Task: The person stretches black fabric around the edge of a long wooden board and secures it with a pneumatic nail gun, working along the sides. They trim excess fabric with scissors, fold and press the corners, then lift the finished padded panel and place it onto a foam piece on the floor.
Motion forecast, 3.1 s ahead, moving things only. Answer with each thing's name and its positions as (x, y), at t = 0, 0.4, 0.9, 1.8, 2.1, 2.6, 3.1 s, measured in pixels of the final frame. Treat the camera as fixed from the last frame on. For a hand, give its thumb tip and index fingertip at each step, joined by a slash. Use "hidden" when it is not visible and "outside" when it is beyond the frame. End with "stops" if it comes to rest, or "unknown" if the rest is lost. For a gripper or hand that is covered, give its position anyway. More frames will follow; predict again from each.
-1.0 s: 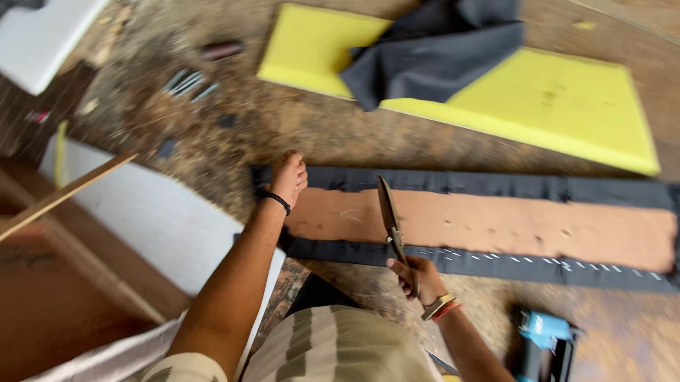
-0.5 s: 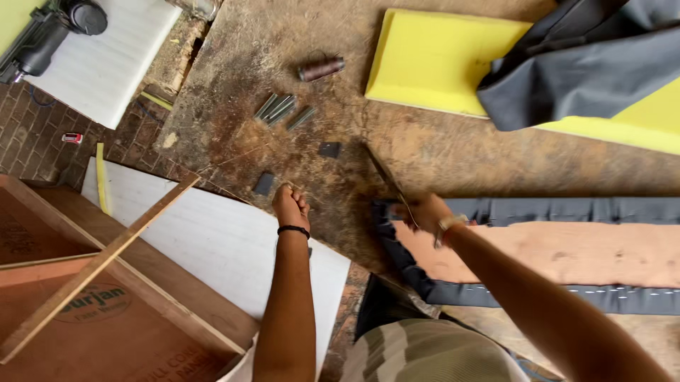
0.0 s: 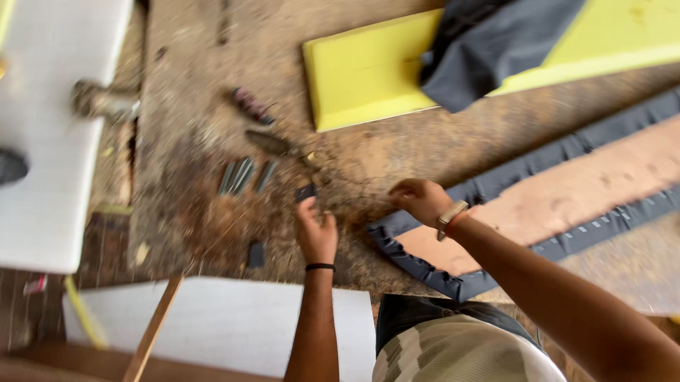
long black padded panel: (563, 196) (597, 200) (632, 228) outside outside outside outside
left hand: (329, 214)/(314, 202) (451, 239)/(434, 206) (472, 300)/(481, 278) (611, 330)/(576, 316) outside outside outside
right hand: (395, 200)/(395, 193) (534, 250)/(528, 247) (623, 245)/(596, 238) outside outside outside outside

